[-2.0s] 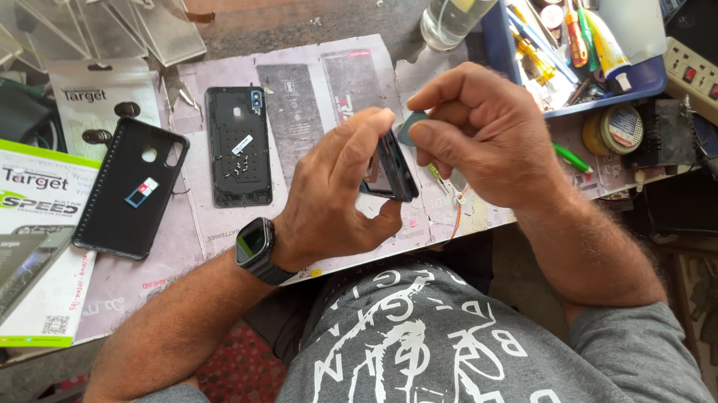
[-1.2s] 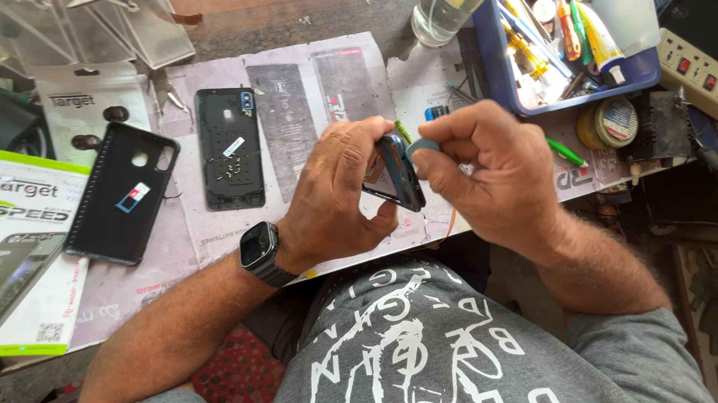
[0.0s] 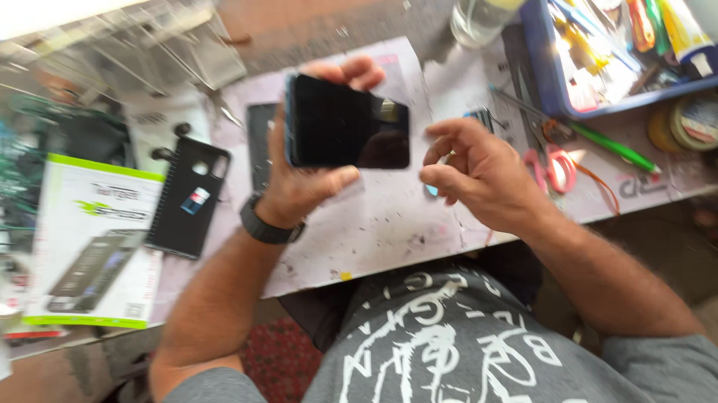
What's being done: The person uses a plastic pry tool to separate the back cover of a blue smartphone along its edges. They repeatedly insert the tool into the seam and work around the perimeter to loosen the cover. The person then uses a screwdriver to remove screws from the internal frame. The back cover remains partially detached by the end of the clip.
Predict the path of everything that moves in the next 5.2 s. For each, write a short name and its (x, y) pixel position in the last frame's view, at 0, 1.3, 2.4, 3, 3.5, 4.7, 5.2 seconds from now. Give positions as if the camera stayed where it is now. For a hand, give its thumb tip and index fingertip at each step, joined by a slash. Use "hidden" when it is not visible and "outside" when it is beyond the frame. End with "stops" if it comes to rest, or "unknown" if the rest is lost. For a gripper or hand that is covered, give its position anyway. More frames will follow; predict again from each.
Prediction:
blue smartphone: (348, 125) (383, 145) (366, 154) (377, 165) (361, 152) (354, 148) (355, 149)
teal plastic pry pick: (432, 188) (432, 188) (430, 201) (427, 202) (420, 209) (399, 209) (402, 211)
left hand: (359, 173)/(337, 84) (334, 167)/(355, 86) (369, 149)/(353, 109) (410, 181)/(332, 102) (365, 143)/(336, 104) (360, 143)/(333, 107) (365, 149)/(332, 106)
right hand: (425, 173)/(425, 139) (454, 131)/(436, 119) (430, 214)/(426, 191) (430, 212)/(426, 197) (416, 221)/(419, 198) (401, 213)/(404, 200) (401, 217)/(409, 206)

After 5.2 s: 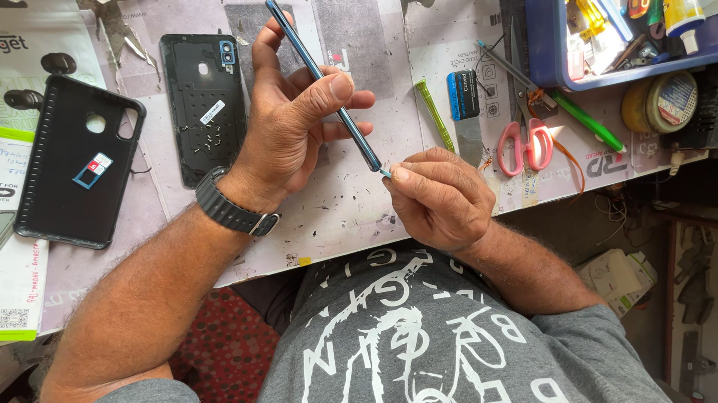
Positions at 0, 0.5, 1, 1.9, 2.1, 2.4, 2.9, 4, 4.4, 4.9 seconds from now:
blue smartphone: (324, 85) (337, 98) (325, 93) (355, 124) (355, 116) (385, 112) (369, 110) (359, 113) (362, 112) (370, 110)
teal plastic pry pick: (386, 172) (394, 167) (412, 155) (414, 149) (414, 148) (414, 146) (414, 146) (414, 146) hidden hidden
left hand: (342, 88)/(291, 17) (366, 111)/(297, 26) (336, 89)/(299, 10) (336, 109)/(360, 54) (321, 105)/(367, 65) (348, 168)/(342, 82) (375, 192)/(368, 90) (342, 200)/(351, 120) (333, 187)/(350, 126) (332, 185)/(355, 128)
right hand: (384, 180)/(397, 169) (401, 174)/(416, 161) (396, 166)/(405, 138) (360, 225)/(333, 54) (356, 217)/(338, 70) (396, 213)/(375, 52) (379, 207)/(364, 53) (365, 214)/(353, 66) (355, 209)/(357, 62) (355, 203)/(367, 62)

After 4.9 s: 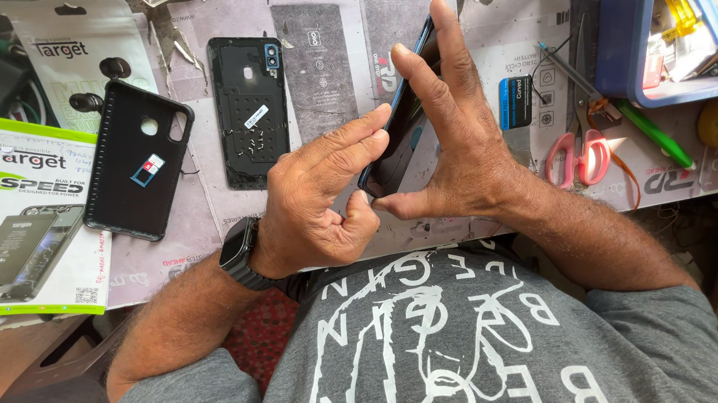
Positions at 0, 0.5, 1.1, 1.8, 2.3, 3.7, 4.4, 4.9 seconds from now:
left hand: (355, 189)/(381, 134) (356, 186)/(379, 140) (358, 181)/(383, 138) (360, 171)/(380, 133) (358, 170)/(379, 133) (359, 166)/(380, 152) (364, 180)/(389, 128) (373, 184)/(386, 117)
right hand: (378, 202)/(399, 57) (382, 202)/(404, 61) (387, 194)/(402, 66) (389, 180)/(405, 63) (390, 178)/(403, 59) (389, 199)/(392, 82) (391, 193)/(397, 63) (385, 197)/(417, 41)

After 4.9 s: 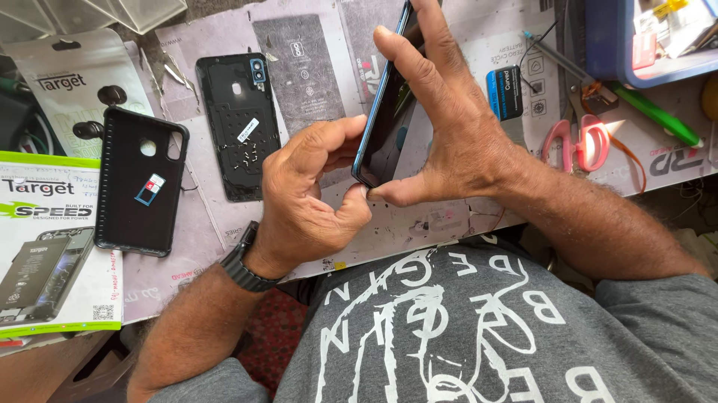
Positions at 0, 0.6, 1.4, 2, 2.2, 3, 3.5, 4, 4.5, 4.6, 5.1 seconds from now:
left hand: (359, 184)/(362, 117) (346, 182)/(348, 124) (341, 173)/(352, 133) (341, 169)/(351, 134) (340, 169)/(351, 134) (338, 167)/(349, 138) (339, 167)/(349, 138) (343, 168)/(355, 143) (351, 171)/(374, 125) (350, 171)/(373, 125) (350, 164)/(367, 130)
right hand: (375, 196)/(385, 38) (368, 193)/(381, 44) (368, 187)/(382, 45) (369, 180)/(381, 50) (370, 179)/(380, 50) (369, 181)/(377, 54) (369, 180)/(377, 56) (374, 183)/(379, 57) (379, 186)/(373, 68) (380, 186)/(372, 68) (386, 182)/(363, 78)

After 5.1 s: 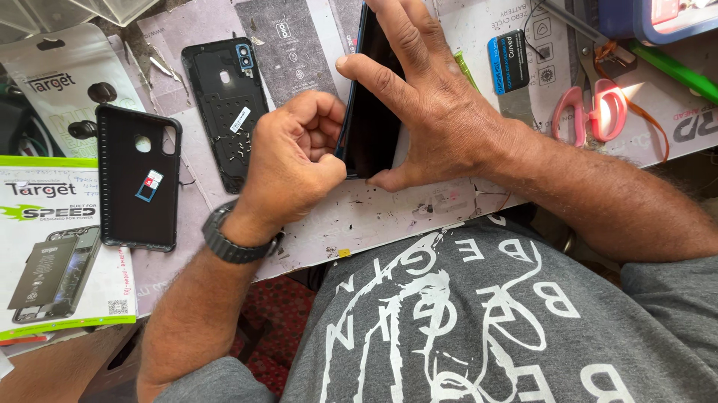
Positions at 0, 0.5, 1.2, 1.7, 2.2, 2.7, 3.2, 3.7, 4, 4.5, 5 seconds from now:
blue smartphone: (370, 98) (364, 113) (354, 138) (355, 144) (353, 142) (358, 137) (366, 148) (364, 152) (351, 158) (352, 145) (357, 134)
left hand: (339, 157)/(353, 120) (337, 159)/(350, 121) (336, 156)/(345, 124) (331, 148)/(335, 133) (324, 148)/(307, 40) (328, 149)/(280, 41) (351, 155)/(301, 57) (358, 170)/(333, 77) (342, 158)/(329, 56) (330, 134)/(319, 46) (317, 117)/(321, 71)
right hand: (379, 172)/(342, 66) (378, 191)/(331, 76) (379, 212)/(322, 103) (378, 221)/(330, 104) (377, 222)/(328, 111) (361, 200)/(365, 23) (369, 190)/(367, 22) (378, 203)/(358, 37) (361, 198)/(338, 34) (357, 174)/(323, 21) (362, 179)/(320, 24)

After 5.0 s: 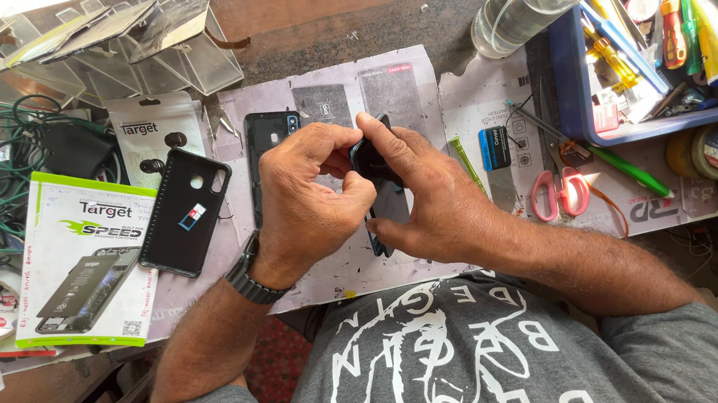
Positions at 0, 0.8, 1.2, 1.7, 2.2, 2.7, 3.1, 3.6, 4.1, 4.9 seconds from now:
blue smartphone: (380, 186) (384, 178) (384, 177) (383, 182) (388, 172) (385, 170) (385, 167) (379, 161) (400, 173) (417, 155)
left hand: (352, 171)/(361, 139) (351, 166)/(359, 136) (349, 162)/(358, 138) (346, 157)/(354, 133) (350, 167)/(359, 138) (350, 165)/(356, 141) (348, 164)/(354, 140) (341, 154)/(348, 136) (381, 196)/(368, 113) (403, 246)/(392, 114)
right hand: (379, 224)/(364, 110) (388, 222)/(367, 110) (390, 219)/(365, 110) (388, 215)/(357, 105) (398, 218)/(366, 113) (401, 217)/(364, 113) (400, 216)/(362, 112) (399, 207)/(356, 108) (414, 197)/(375, 86) (458, 168)/(404, 76)

